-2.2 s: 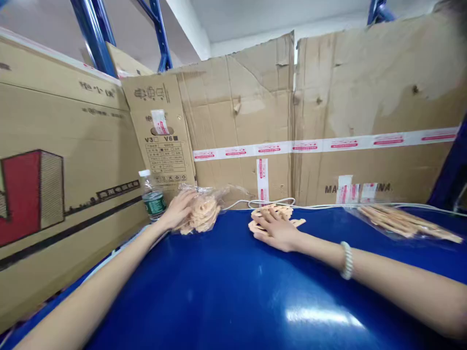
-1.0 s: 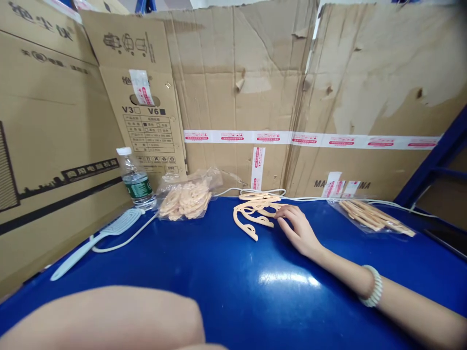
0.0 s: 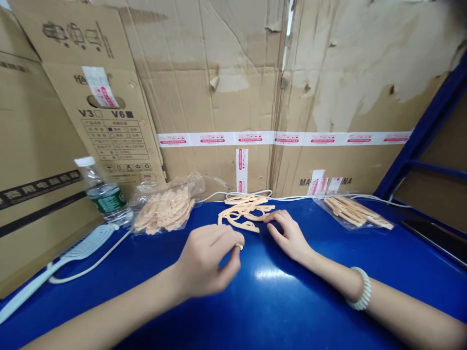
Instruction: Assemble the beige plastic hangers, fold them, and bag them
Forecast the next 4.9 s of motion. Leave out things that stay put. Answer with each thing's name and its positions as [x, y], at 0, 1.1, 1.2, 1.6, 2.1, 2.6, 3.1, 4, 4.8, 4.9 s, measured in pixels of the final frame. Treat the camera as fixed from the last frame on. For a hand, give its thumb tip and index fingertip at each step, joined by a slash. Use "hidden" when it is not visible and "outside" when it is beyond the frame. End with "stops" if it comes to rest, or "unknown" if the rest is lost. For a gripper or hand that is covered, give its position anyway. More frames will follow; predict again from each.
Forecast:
beige folding hanger body: [229, 222] [239, 223] [250, 248] [247, 270] [228, 253] [218, 246] [211, 240] [225, 309] [217, 266] [216, 267]
small beige hanger extension: hidden hidden hidden [252, 263] [254, 245] [259, 233] [274, 213] [281, 282] [276, 234] [277, 241]
curved beige hanger arm: hidden hidden hidden [245, 254] [236, 257] [240, 245] [241, 238] [238, 255] [234, 245] [235, 245]
small beige hanger extension: hidden hidden hidden hidden [232, 233] [215, 225] [206, 221] [240, 285] [216, 240] [216, 239]
beige hanger hook: hidden hidden hidden hidden [236, 255] [228, 239] [224, 233] hidden [231, 253] [231, 253]
right hand: [270, 224]/[266, 225] [264, 227]/[258, 224] [261, 232]/[253, 237] [252, 251]/[254, 266] [251, 251]/[253, 256] [260, 235]/[260, 238] [264, 227]/[269, 228] [256, 268]/[255, 277] [283, 246]/[271, 226] [280, 247]/[272, 228]

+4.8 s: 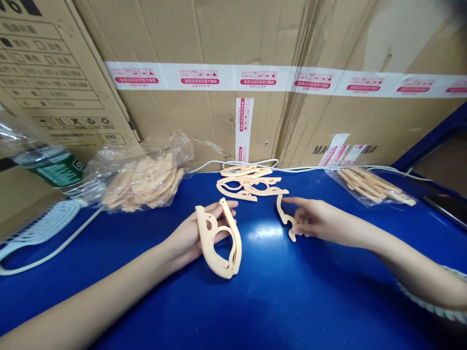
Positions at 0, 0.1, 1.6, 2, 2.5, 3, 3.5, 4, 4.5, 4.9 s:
beige folding hanger body: [212, 251] [211, 251] [226, 239] [226, 228] [227, 227] [231, 231] [232, 234] [231, 242] [235, 218] [242, 242]
small beige hanger extension: [285, 215] [286, 223] [278, 207] [282, 212] [287, 218] [281, 207] [286, 217] stops
curved beige hanger arm: [235, 236] [236, 236] [299, 203] [272, 220] [277, 221] stops
small beige hanger extension: [210, 224] [210, 222] [213, 210] [213, 208] [214, 207] [223, 205] [227, 205] [247, 217] [274, 226] [280, 260]
beige hanger hook: [229, 239] [230, 238] [240, 222] [239, 215] [240, 212] [244, 218] [246, 220] [256, 261] [235, 248] [231, 272]
left hand: [224, 207]/[234, 205] [223, 206]/[232, 202] [223, 210]/[226, 228] [230, 221]/[231, 214] [231, 217]/[233, 210] [234, 216]/[238, 213] [238, 219]/[241, 220] [241, 233]/[248, 225] [232, 225]/[241, 213] [239, 247]/[251, 232]
right hand: [293, 228]/[278, 204] [290, 229]/[278, 206] [275, 227]/[273, 236] [282, 236]/[274, 239] [291, 230]/[290, 229] [285, 233]/[277, 236] [285, 233]/[267, 230] [276, 248]/[251, 229] [273, 224]/[271, 215] [262, 242]/[257, 255]

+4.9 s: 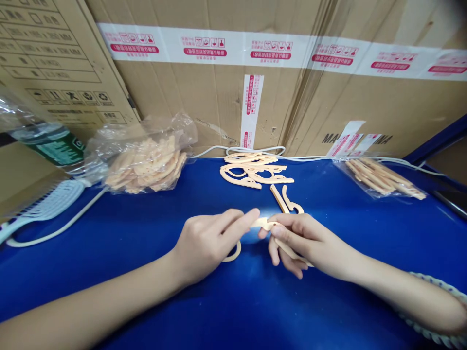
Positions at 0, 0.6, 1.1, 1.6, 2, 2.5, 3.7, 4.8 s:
beige folding hanger body: [247, 226] [247, 237] [224, 231] [227, 232] [237, 240] [236, 235] [231, 234] [239, 208]
small beige hanger extension: [285, 244] [278, 237] [315, 178] [298, 205] [283, 191] stops
beige hanger hook: [235, 254] [238, 270] [232, 252] [248, 222] [256, 224] [275, 212] [271, 220] [264, 207]
left hand: [242, 230]/[256, 217] [256, 241]/[248, 230] [241, 208]/[242, 219] [234, 196]/[230, 200] [244, 207]/[234, 209] [243, 224]/[241, 203] [251, 247]/[253, 258] [246, 238]/[255, 241]
right hand: [268, 226]/[261, 239] [273, 240]/[272, 254] [314, 185]/[304, 185] [308, 209]/[305, 216] [278, 256]/[258, 239] [269, 251]/[264, 241] [263, 261]/[259, 249] [270, 226]/[261, 218]

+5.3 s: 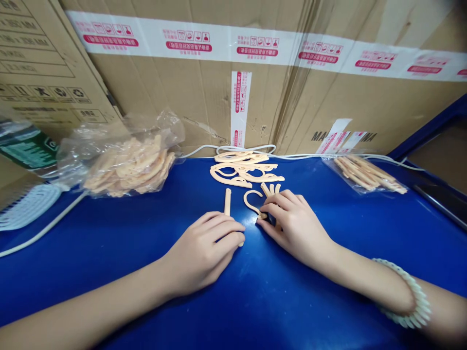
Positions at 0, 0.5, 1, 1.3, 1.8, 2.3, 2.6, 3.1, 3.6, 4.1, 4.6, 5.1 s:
beige folding hanger: [231, 175] [231, 175] [231, 175] [231, 175] [231, 175] [231, 175] [231, 175] [231, 175] [231, 175] [222, 174] [225, 164] [250, 229]
left hand: [236, 243]/[246, 244] [235, 242]/[245, 246] [235, 242]/[244, 246] [236, 242]/[245, 245] [234, 239]/[241, 242] [232, 238]/[238, 241] [232, 238]/[238, 240] [232, 238]/[240, 238] [233, 241]/[242, 242] [230, 244]/[240, 246] [228, 246]/[241, 252] [222, 218]/[224, 197]
right hand: [259, 219]/[262, 217] [269, 212]/[264, 211] [265, 226]/[246, 221] [255, 234]/[244, 229] [279, 211]/[255, 207] [270, 219]/[254, 214] [261, 236]/[246, 230] [276, 196]/[265, 191] [237, 185]/[235, 166] [226, 177]/[225, 165] [234, 165]/[229, 160] [276, 215]/[270, 211]

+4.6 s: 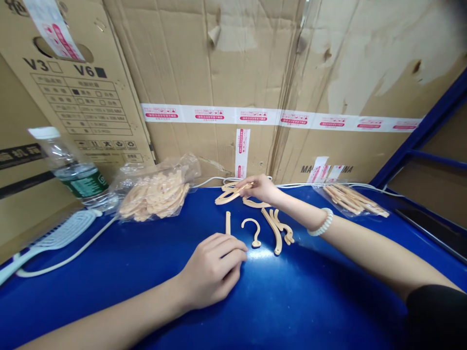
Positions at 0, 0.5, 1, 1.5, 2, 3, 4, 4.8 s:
beige folding hanger: [233, 193] [255, 232] [252, 249] [243, 236] [239, 235] [241, 284] [235, 275] [240, 257]
small beige hanger extension: hidden hidden [264, 248] [281, 234] [283, 202] [296, 256] [309, 214] [293, 226]
curved beige hanger arm: hidden hidden [258, 267] [262, 253] [262, 247] [245, 267] [239, 270] [248, 262]
left hand: [238, 258]/[249, 263] [233, 234]/[234, 218] [245, 243]/[250, 239] [230, 225]/[229, 219] [228, 224]/[227, 220] [255, 267]/[262, 267] [255, 248]/[259, 267] [247, 238]/[251, 232]
right hand: [240, 193]/[236, 189] [273, 229]/[268, 227] [267, 256]/[258, 232] [275, 239]/[275, 243] [281, 223]/[279, 226] [270, 258]/[264, 262] [290, 224]/[283, 230] [296, 218]/[286, 209]

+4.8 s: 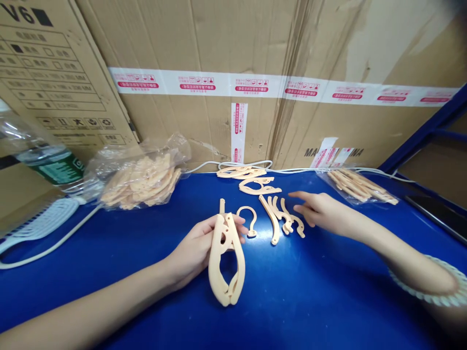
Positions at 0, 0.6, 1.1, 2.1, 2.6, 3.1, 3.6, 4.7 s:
beige folding hanger: [224, 261] [229, 258] [232, 252] [225, 235] [225, 232] [225, 232] [225, 232] [234, 238]
curved beige hanger arm: [239, 258] [244, 245] [269, 234] [304, 220] [269, 235] [262, 217] [264, 219] [260, 212]
left hand: [239, 231]/[244, 223] [233, 215]/[243, 220] [237, 226]/[238, 238] [230, 215]/[226, 229] [229, 214]/[225, 226] [228, 215]/[225, 227] [228, 214]/[226, 226] [238, 234]/[237, 222]
right hand: [296, 206]/[285, 196] [255, 291]/[243, 287] [264, 271]/[255, 268] [277, 239]/[272, 245] [275, 238]/[269, 248] [280, 245]/[276, 250] [272, 248]/[270, 248] [269, 255]/[250, 245]

